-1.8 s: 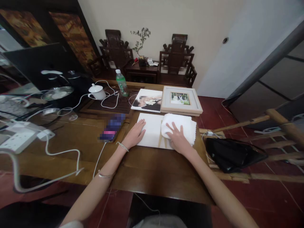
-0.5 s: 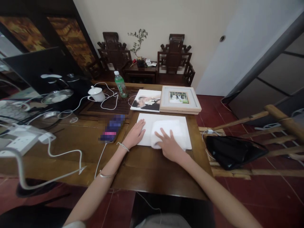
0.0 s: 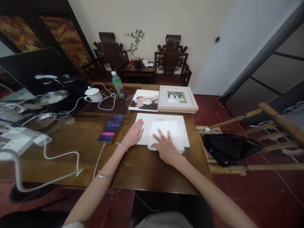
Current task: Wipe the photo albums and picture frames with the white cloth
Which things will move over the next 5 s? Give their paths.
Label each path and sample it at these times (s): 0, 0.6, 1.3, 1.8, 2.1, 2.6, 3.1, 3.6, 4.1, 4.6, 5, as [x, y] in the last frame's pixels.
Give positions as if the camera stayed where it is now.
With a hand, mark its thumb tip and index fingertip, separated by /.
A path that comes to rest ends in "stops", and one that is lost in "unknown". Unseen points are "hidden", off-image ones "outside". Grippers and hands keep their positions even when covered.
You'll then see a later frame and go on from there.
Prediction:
white folded cloth: [166, 136] [163, 121] [163, 122] [156, 141] [161, 122] [160, 115] [183, 133] [181, 125] [184, 138] [182, 131] [182, 130]
left hand: [144, 129]/[145, 122] [143, 128]/[146, 122] [143, 128]/[146, 121] [137, 122]/[142, 119] [143, 127]/[145, 121] [142, 128]/[146, 123] stops
right hand: [161, 148]/[153, 147] [157, 131]/[151, 128] [158, 131]/[151, 128] [156, 155]/[146, 157] [157, 132]/[150, 129] [152, 119]/[146, 118] [183, 147]/[172, 143] [182, 136]/[171, 133] [187, 155]/[173, 153] [182, 144]/[171, 140] [184, 142]/[172, 139]

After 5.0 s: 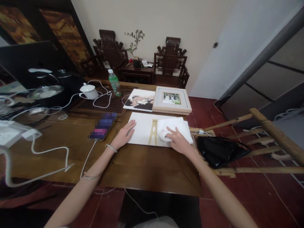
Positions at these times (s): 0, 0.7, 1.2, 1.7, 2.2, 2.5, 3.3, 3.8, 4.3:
white folded cloth: [174, 130] [174, 140] [173, 125] [174, 134] [174, 135] [174, 136] [176, 143] [173, 119] [175, 141]
right hand: [175, 142]/[164, 138] [175, 156]/[164, 154] [171, 135]/[163, 130] [175, 148]/[164, 145] [173, 150]/[163, 148] [175, 151]/[164, 148] [176, 160]/[164, 158] [170, 124]/[161, 121] [176, 155]/[164, 153]

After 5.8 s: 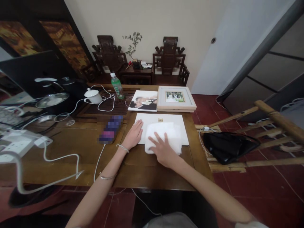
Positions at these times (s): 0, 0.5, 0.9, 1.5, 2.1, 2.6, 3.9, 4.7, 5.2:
white folded cloth: [163, 137] [160, 124] [160, 135] [158, 122] [161, 126] [154, 118] [181, 132] [179, 120] [181, 129]
right hand: [157, 152]/[150, 151] [158, 134]/[148, 132] [151, 147]/[147, 145] [149, 129]/[144, 125] [158, 136]/[149, 136] [147, 118]/[140, 116] [182, 146]/[171, 144] [176, 131]/[170, 128] [180, 140]/[173, 139]

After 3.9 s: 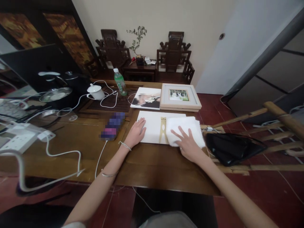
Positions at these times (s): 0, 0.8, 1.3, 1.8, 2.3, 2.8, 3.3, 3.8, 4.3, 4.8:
white folded cloth: [184, 132] [182, 119] [185, 129] [183, 124] [184, 126] [185, 137] [181, 121] [170, 137] [167, 128] [165, 124]
right hand: [185, 146]/[174, 144] [179, 130]/[173, 127] [183, 141]/[176, 139] [179, 135]/[173, 132] [182, 137]/[175, 135] [184, 152]/[175, 152] [175, 129]/[170, 125] [165, 154]/[156, 151] [159, 140]/[153, 137] [160, 136]/[153, 133]

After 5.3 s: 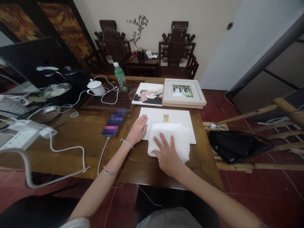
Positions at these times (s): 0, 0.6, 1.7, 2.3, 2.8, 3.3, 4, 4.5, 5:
white folded cloth: [169, 141] [159, 119] [161, 109] [194, 142] [187, 114] [191, 141] [185, 113] [193, 142] [178, 121]
left hand: [147, 125]/[150, 118] [140, 117]/[143, 112] [146, 124]/[149, 118] stops
right hand: [159, 155]/[153, 153] [151, 131]/[145, 127] [153, 112]/[149, 111] [194, 158]/[184, 158] [183, 122]/[177, 123] [190, 157]/[181, 157] [181, 119]/[175, 119] [191, 157]/[182, 158] [172, 130]/[163, 123]

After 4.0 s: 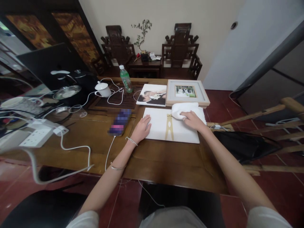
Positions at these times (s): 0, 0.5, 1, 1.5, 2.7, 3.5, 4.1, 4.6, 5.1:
white folded cloth: [189, 113] [197, 141] [182, 121] [176, 137] [172, 125] [172, 134] [159, 121] [171, 123] [161, 113]
left hand: [151, 124]/[154, 118] [151, 124]/[153, 118] [151, 124]/[153, 118] [151, 124]/[153, 118] [151, 124]/[153, 118] [150, 124]/[152, 118] [142, 116]/[144, 109] [151, 123]/[153, 119] [150, 124]/[152, 119]
right hand: [185, 118]/[179, 119] [195, 157]/[186, 157] [176, 129]/[167, 123] [174, 155]/[163, 153] [163, 134]/[157, 130] [161, 146]/[156, 143] [151, 136]/[147, 135] [162, 131]/[158, 130] [150, 109]/[148, 109]

